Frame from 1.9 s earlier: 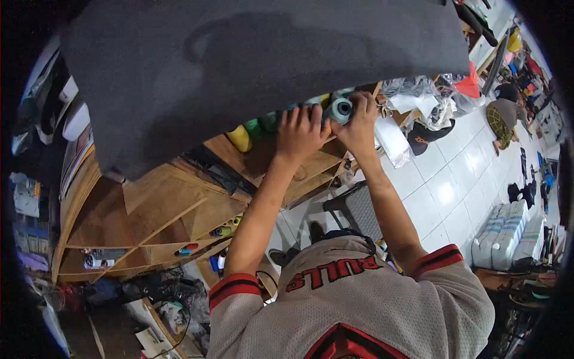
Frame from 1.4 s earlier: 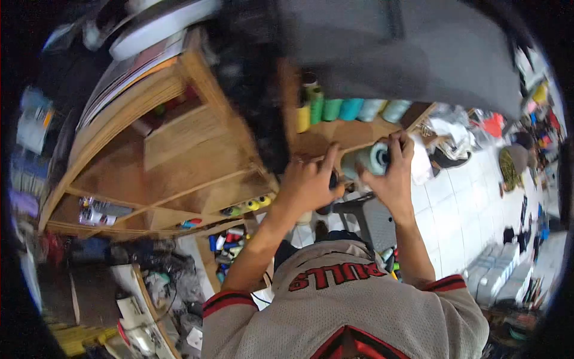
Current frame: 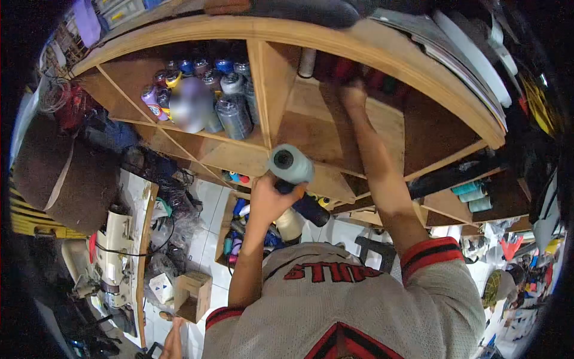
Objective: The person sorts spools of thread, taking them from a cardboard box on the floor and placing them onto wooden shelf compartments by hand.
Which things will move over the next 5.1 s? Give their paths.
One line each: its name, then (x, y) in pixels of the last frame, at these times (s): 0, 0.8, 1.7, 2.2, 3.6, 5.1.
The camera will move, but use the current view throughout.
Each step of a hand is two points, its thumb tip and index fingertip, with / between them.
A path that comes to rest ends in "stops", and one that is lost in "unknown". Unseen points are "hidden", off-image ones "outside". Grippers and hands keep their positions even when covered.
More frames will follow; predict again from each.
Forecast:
cream thread spool: (287, 223) (294, 222) (316, 199) (325, 174) (388, 107) hidden
navy thread spool: (309, 207) (316, 210) (338, 179) (373, 117) (378, 86) (378, 86)
grey-green thread spool: (291, 164) (359, 83) stops
left hand: (303, 188)/(292, 173) (314, 184)/(298, 138) (340, 152)/(320, 114) (337, 124)/(319, 91) (342, 107)/(332, 87) (472, 199)/(482, 181)
right hand: (337, 73)/(350, 64) (358, 79)/(371, 73) (351, 130)/(356, 117) (380, 129)/(380, 119) (382, 100)/(395, 96) (472, 202)/(490, 188)

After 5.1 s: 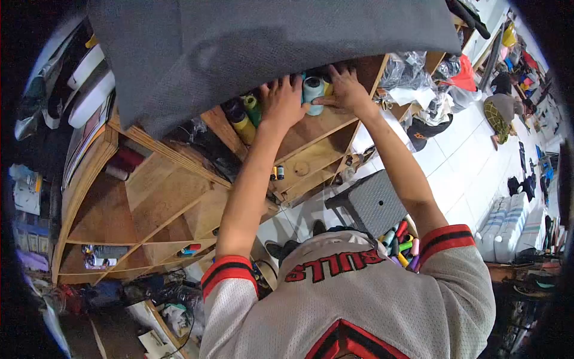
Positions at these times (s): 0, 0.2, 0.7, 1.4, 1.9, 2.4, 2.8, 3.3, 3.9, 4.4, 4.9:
pale blue thread spool: (313, 94) (313, 97) (316, 101) (315, 126) (145, 237) (131, 266) (138, 257) (141, 256) (153, 253) (159, 250) (150, 264)
pale blue thread spool: hidden hidden hidden (342, 110) (203, 226) (150, 199) (151, 196) (159, 181) (159, 181) (159, 181) (116, 188)
teal thread spool: hidden hidden (297, 118) (305, 155) (164, 261) (145, 285) (152, 277) (153, 276) (164, 275) (170, 273) (160, 285)
green thread spool: hidden hidden hidden (277, 167) (205, 248) (167, 293) (172, 286) (175, 286) (187, 286) (195, 283) (185, 294)
yellow thread spool: (327, 88) (326, 87) (331, 90) (340, 96) (204, 208) (143, 190) (139, 188) (143, 147) (164, 124) (158, 128) (158, 128)
left hand: (307, 105)/(298, 78) (313, 107)/(304, 79) (321, 109)/(319, 76) (323, 144)/(315, 107) (143, 259)/(130, 236) (128, 284)/(130, 266) (132, 275)/(136, 255) (135, 272)/(142, 252) (145, 267)/(146, 254) (155, 265)/(155, 253) (146, 279)/(147, 263)
right hand: (315, 106)/(330, 67) (319, 102)/(324, 69) (336, 94)/(327, 77) (350, 101)/(354, 79) (214, 216)/(198, 187) (142, 191)/(130, 181) (135, 192)/(128, 172) (136, 146)/(137, 129) (152, 116)/(146, 105) (160, 169)/(156, 152) (126, 194)/(128, 183)

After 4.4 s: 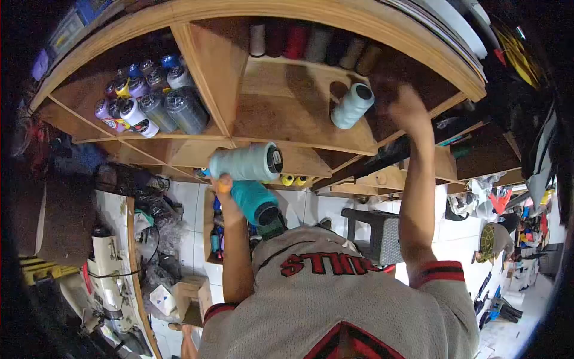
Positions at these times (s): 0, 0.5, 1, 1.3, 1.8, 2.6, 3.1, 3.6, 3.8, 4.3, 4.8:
pale blue thread spool: (246, 162) (237, 175) (241, 168) (262, 153) (293, 54) (281, 53) stops
pale blue thread spool: (352, 106) (259, 54) stops
teal thread spool: (255, 201) (251, 213) (252, 205) (272, 192) (252, 199) (270, 179) (321, 73) (304, 50) (305, 57) stops
green thread spool: (271, 227) (267, 239) (263, 231) (273, 217) (272, 231) (277, 211) (276, 209) (278, 202) (283, 184) (339, 74) (325, 65)
left hand: (224, 177)/(229, 161) (216, 191)/(216, 167) (225, 179)/(212, 157) (246, 163)/(228, 138) (216, 167)/(227, 143) (230, 143)/(236, 122) (226, 145)/(258, 133) (229, 139)/(254, 128) (232, 114)/(255, 104) (282, 96)/(272, 67) (295, 121)/(290, 102)
right hand: (374, 102)/(377, 84) (262, 70)/(274, 64) (249, 98)/(255, 86) (286, 166)/(270, 138) (282, 72)/(293, 62) (274, 148)/(275, 146) (318, 78)/(328, 65) (297, 65)/(311, 60) (294, 94)/(298, 88) (337, 80)/(340, 70) (317, 77)/(328, 73)

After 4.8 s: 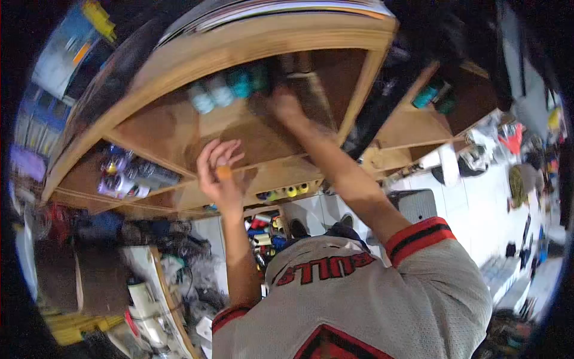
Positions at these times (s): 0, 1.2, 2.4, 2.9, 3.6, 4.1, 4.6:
teal thread spool: (426, 95) (425, 96) (443, 116) (392, 189) (248, 242) (240, 233) (240, 235)
maroon thread spool: hidden (435, 102) (473, 109) (459, 153) (266, 178) (249, 178) (244, 181)
maroon thread spool: hidden hidden hidden (468, 173) (291, 165) (277, 116) (266, 80)
cream thread spool: hidden hidden (483, 116) (474, 186) (317, 177) (286, 85) (297, 77)
dark green thread spool: hidden hidden (486, 130) (486, 197) (350, 176) (302, 95) (313, 89)
beige thread spool: hidden hidden (435, 122) (402, 211) (266, 249) hidden hidden
left hand: (220, 156)/(216, 140) (438, 96)/(433, 74) (454, 117)/(450, 98) (399, 157)/(401, 159) (240, 216)/(267, 217) (223, 202)/(248, 210) (222, 202)/(244, 208)
right hand: (260, 95)/(271, 86) (436, 96)/(441, 75) (481, 108)/(488, 86) (476, 174)/(476, 139) (298, 160)/(283, 124) (279, 64)/(282, 41) (287, 45)/(287, 20)

